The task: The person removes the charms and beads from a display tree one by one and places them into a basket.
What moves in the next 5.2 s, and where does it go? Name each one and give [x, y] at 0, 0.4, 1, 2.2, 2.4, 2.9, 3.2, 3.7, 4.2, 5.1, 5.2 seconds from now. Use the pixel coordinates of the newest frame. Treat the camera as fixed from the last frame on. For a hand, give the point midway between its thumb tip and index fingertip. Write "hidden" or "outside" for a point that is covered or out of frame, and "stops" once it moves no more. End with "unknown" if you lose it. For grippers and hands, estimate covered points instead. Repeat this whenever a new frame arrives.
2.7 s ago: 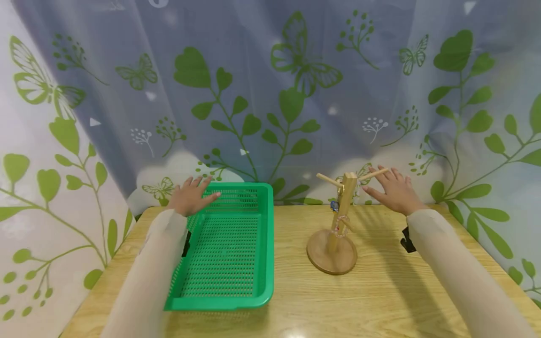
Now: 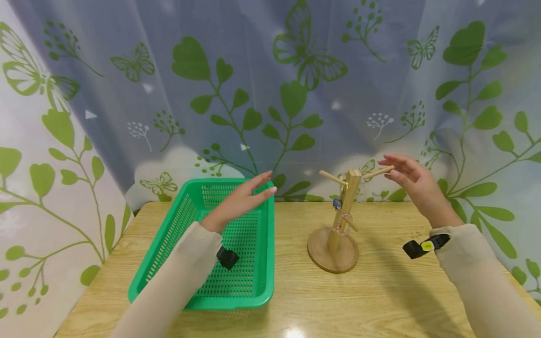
blue charm keychain: [337, 203] [337, 203] [337, 203] [337, 203] [338, 202] [338, 202] [338, 202] [338, 203] [337, 202] [329, 194] [327, 193]
left hand: [275, 179] [290, 178] [310, 183] [330, 195] [332, 196] [335, 200] [337, 202] [336, 202] [338, 202] [330, 193] [328, 193]

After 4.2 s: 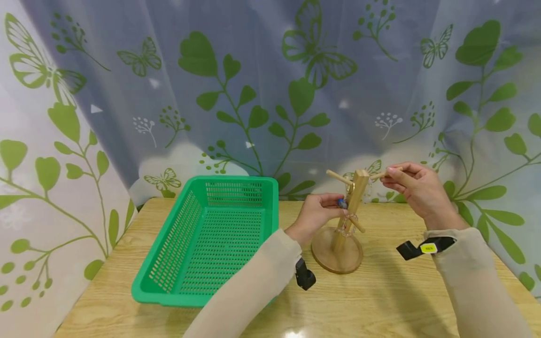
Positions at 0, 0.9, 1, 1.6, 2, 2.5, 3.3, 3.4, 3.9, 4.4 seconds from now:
blue charm keychain: [342, 202] [335, 194] [333, 193] [328, 185] [324, 183] [319, 177] [303, 171] [298, 171] [275, 172] [255, 178]
left hand: [344, 203] [336, 194] [334, 193] [329, 186] [325, 183] [320, 177] [305, 171] [301, 171] [279, 172] [261, 176]

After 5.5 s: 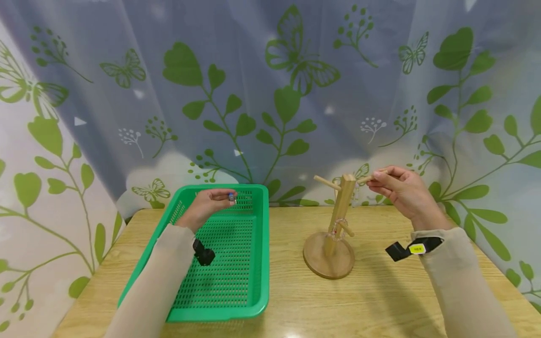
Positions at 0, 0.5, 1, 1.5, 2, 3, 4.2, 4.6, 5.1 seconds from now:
blue charm keychain: [232, 197] [228, 205] [230, 215] [230, 221] [230, 225] [249, 232] stops
left hand: [238, 196] [234, 204] [234, 214] [234, 218] [234, 221] [248, 204] [312, 205] [326, 211] [334, 217]

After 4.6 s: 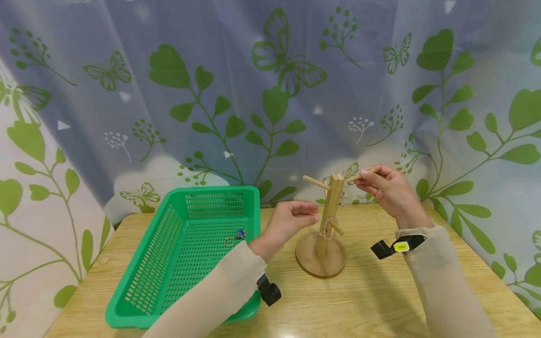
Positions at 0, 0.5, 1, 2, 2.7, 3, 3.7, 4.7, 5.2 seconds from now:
pink bead bracelet: [329, 227] [329, 227] [329, 226] [329, 225] [330, 224] [332, 224] [337, 229] [322, 228] [273, 216]
left hand: [316, 211] [324, 216] [323, 223] [323, 221] [325, 218] [326, 217] [333, 219] [318, 214] [273, 203]

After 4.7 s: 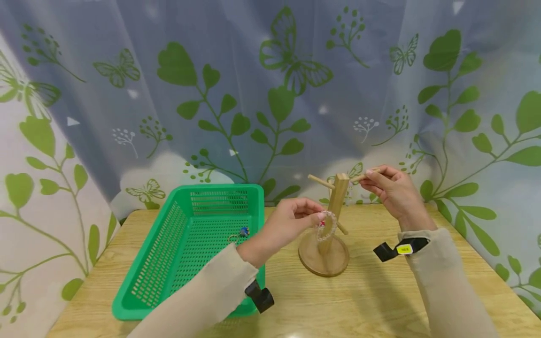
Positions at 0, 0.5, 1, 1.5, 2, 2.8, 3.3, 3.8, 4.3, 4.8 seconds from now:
pink bead bracelet: [326, 226] [278, 214] [247, 208] [231, 209] [223, 212] [221, 220] [220, 225] [222, 229] [227, 234] [227, 234]
left hand: [323, 213] [277, 201] [248, 197] [232, 198] [225, 201] [224, 209] [223, 213] [224, 215] [227, 204] [241, 195]
right hand: [362, 172] [362, 172] [363, 175] [366, 176] [345, 184] [326, 185] [326, 187] unknown

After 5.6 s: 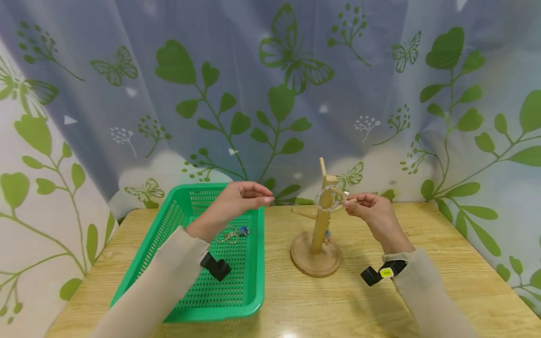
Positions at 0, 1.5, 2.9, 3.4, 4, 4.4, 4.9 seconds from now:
clear white bead bracelet: [330, 199] [331, 200] [332, 200] [334, 201] [340, 200] stops
left hand: [273, 197] [314, 192] [324, 191] [328, 189] [333, 186] stops

